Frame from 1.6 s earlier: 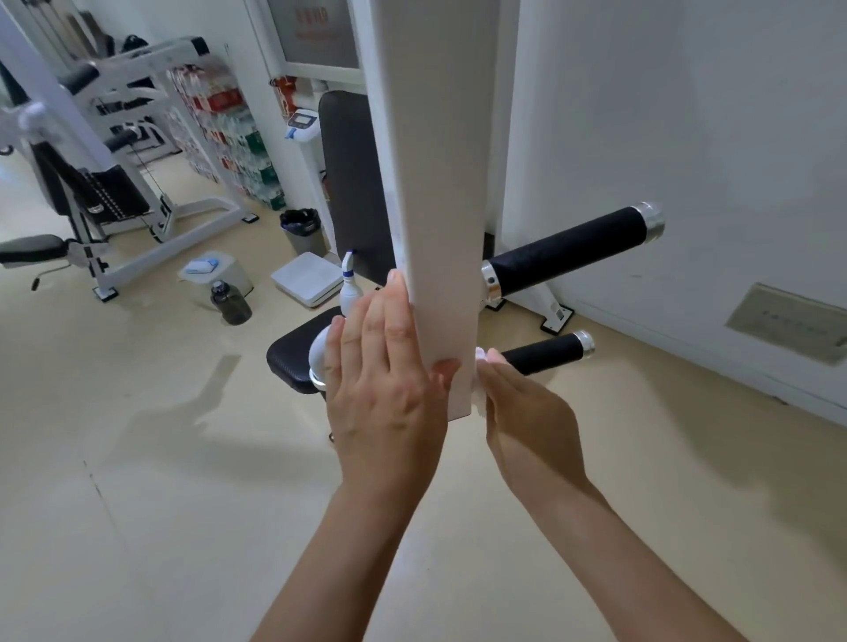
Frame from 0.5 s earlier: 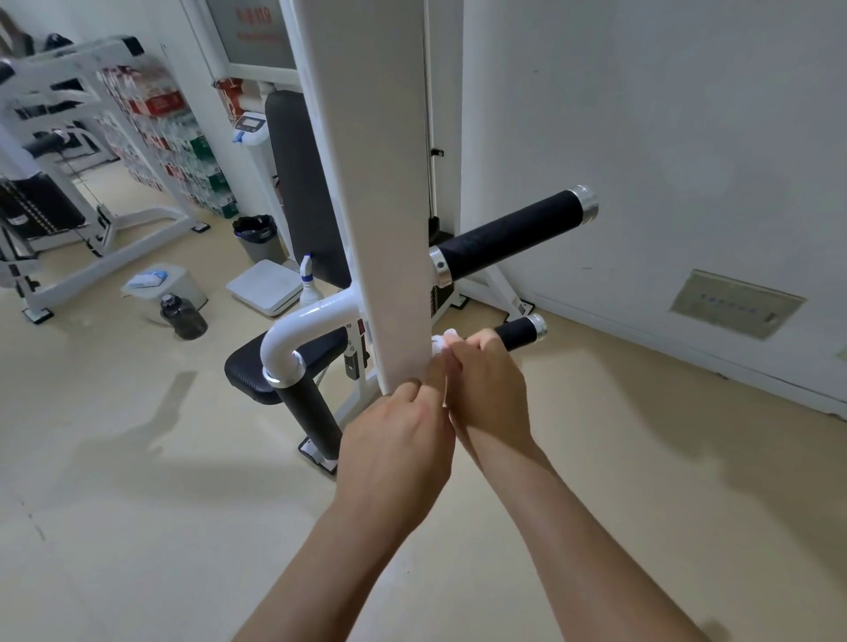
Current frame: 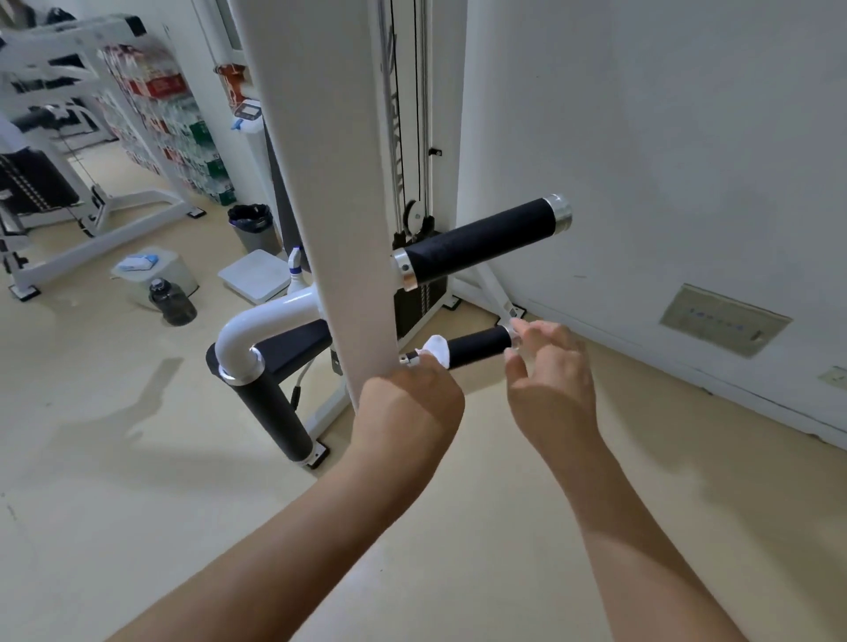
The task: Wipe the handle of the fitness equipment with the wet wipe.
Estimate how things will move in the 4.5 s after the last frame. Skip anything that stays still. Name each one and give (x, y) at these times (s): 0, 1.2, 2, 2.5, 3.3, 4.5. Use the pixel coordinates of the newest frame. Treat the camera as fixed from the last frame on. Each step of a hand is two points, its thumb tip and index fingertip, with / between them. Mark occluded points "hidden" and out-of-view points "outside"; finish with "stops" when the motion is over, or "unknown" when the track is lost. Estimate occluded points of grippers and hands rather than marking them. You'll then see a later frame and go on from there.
white wet wipe: (435, 351) hidden (428, 341) (440, 390) (428, 371) (493, 347)
left hand: (404, 390)/(414, 366) (437, 348)/(438, 358) (418, 366)/(405, 343) (420, 410)/(429, 351) (404, 381)/(405, 330) (415, 363)/(420, 310)
right hand: (511, 348)/(510, 319) (509, 330)/(505, 307) (506, 331)/(501, 306) (419, 399)/(421, 416) (429, 376)/(431, 357) (499, 352)/(502, 337)

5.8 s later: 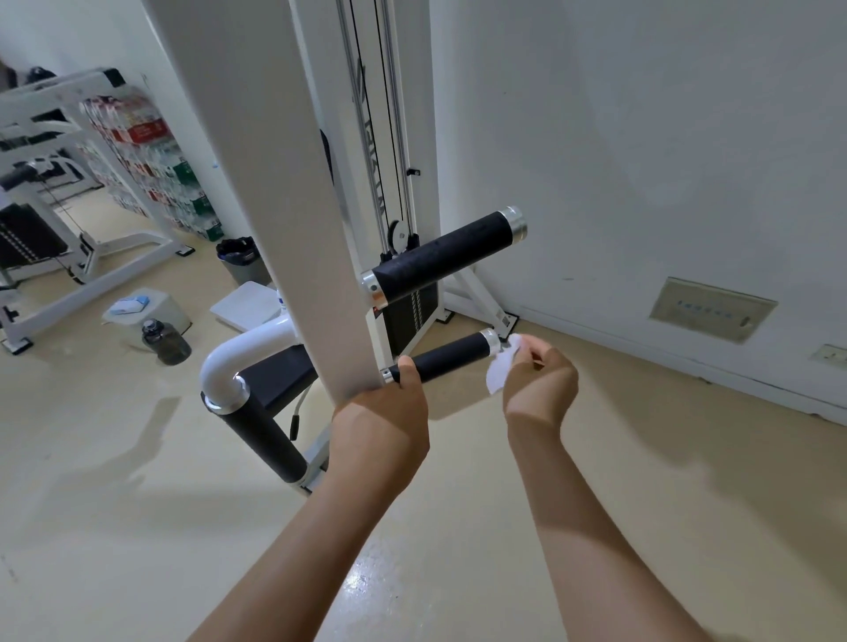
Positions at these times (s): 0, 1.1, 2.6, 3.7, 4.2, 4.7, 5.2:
white wet wipe: (502, 365) (521, 349) (396, 309) (385, 242) (382, 253) (420, 248) (402, 259)
left hand: (406, 390)/(401, 334) (423, 399)/(417, 349) (356, 380)/(369, 352) (349, 379)/(361, 331) (369, 362)/(368, 293) (354, 366)/(359, 289) (364, 379)/(364, 324)
right hand: (521, 342)/(508, 336) (532, 329)/(527, 319) (387, 279)/(395, 284) (401, 295)/(384, 281) (391, 314)/(376, 270) (411, 316)/(377, 279) (411, 306)/(380, 291)

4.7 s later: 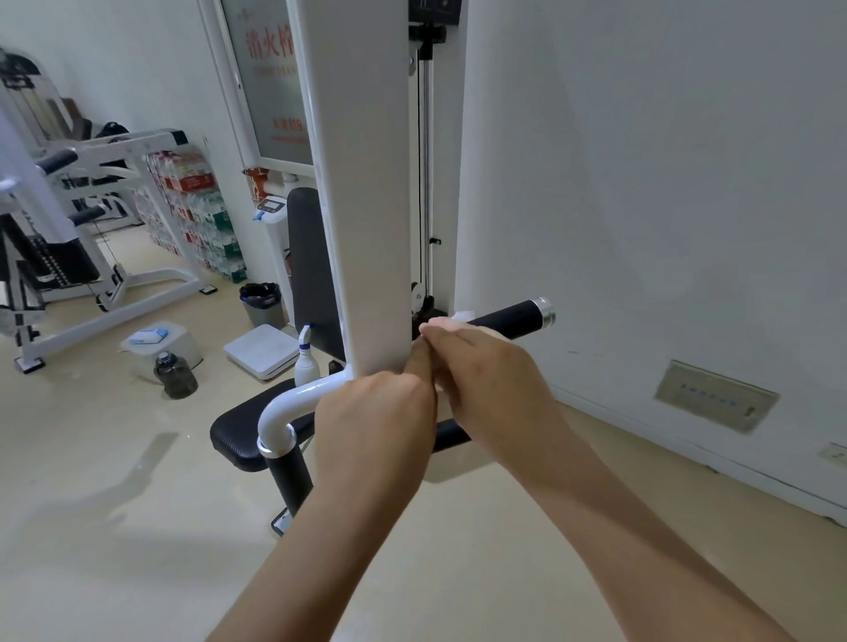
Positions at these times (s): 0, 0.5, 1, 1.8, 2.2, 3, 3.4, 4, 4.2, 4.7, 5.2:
white wet wipe: (461, 319) (447, 327) (435, 327) (468, 334) (470, 330) (474, 321) (495, 310) (491, 298) (494, 301) (500, 336) (504, 370)
left hand: (395, 414)/(406, 348) (401, 427)/(406, 378) (422, 411)/(428, 345) (451, 371)/(441, 371) (469, 324)/(456, 325) (448, 360)/(469, 326) (487, 315)/(479, 309) (484, 299)/(484, 301) (485, 350)/(499, 312) (517, 317)/(513, 303) (510, 297)/(522, 293)
right hand: (447, 375)/(423, 340) (452, 367)/(425, 352) (462, 340)/(434, 345) (527, 327)/(550, 290) (535, 322)/(543, 286) (535, 323)/(545, 287) (531, 315)/(538, 280) (527, 313)/(535, 280) (531, 318)/(539, 286) (544, 315)/(540, 290) (555, 309)/(539, 290)

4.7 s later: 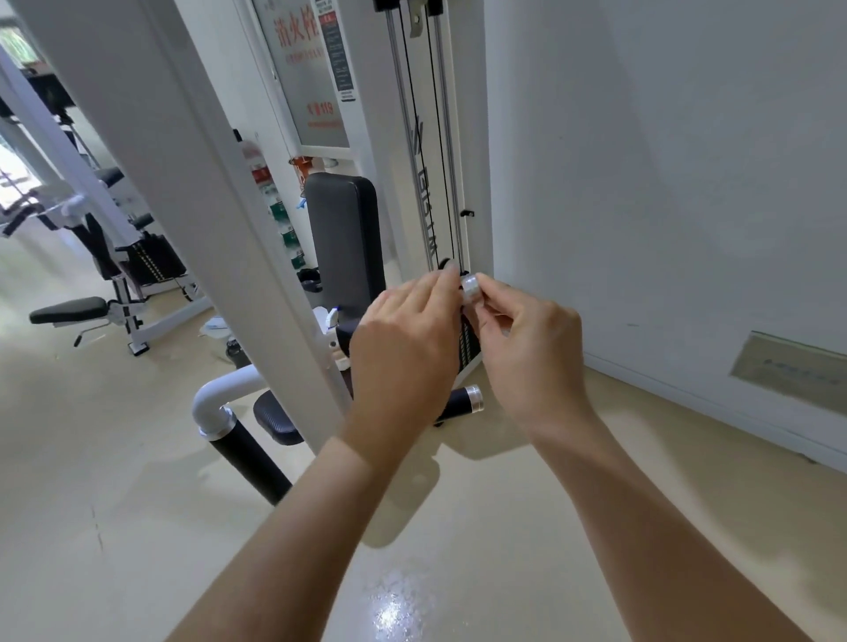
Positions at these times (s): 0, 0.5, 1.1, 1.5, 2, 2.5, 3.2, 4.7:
white wet wipe: (433, 322) (442, 359) (467, 343) (486, 311) (484, 360) (472, 317) (416, 281) (260, 458)
left hand: (445, 302)/(448, 285) (442, 279)/(465, 273) (474, 296)/(472, 284) (466, 298)/(470, 282) (487, 385)/(506, 345) (387, 369)/(411, 302) (401, 372)/(408, 306) (270, 481)/(263, 453)
right hand: (473, 298)/(473, 269) (485, 291)/(472, 269) (488, 338)/(491, 260) (469, 313)/(491, 279) (489, 355)/(467, 344) (476, 318)/(485, 300) (427, 264)/(419, 277) (254, 438)/(240, 432)

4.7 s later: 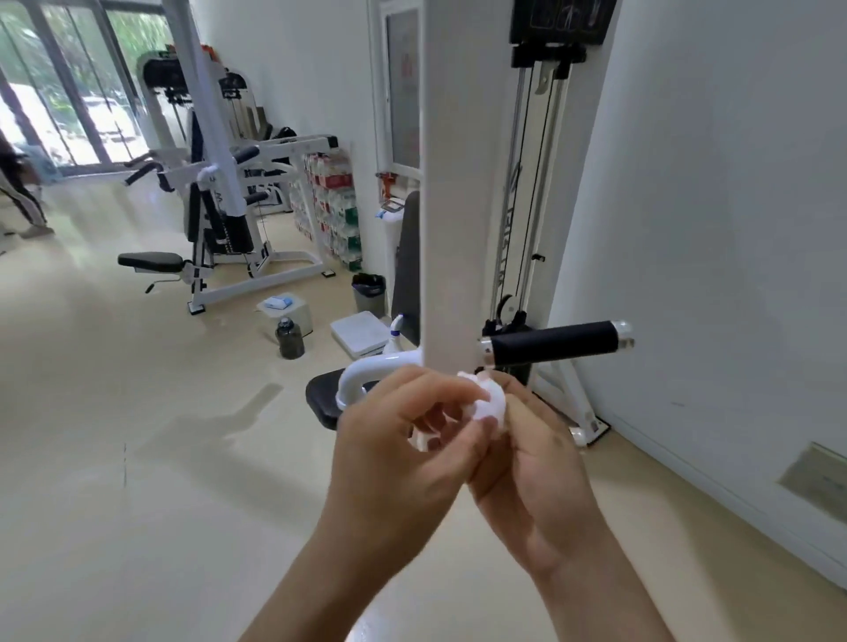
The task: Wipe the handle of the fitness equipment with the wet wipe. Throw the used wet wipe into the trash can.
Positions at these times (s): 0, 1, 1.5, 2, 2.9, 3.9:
white wet wipe: (482, 401) (16, 371) (43, 296) (33, 236) (199, 197) (336, 206)
left hand: (500, 418)/(493, 397) (29, 371)/(13, 362) (41, 293)/(44, 294) (32, 237)/(38, 234) (198, 199)/(199, 197) (313, 194)/(319, 192)
right hand: (476, 386)/(453, 380) (14, 366)/(17, 367) (47, 291)/(45, 293) (35, 236)/(35, 232) (200, 198)/(197, 194) (340, 205)/(344, 205)

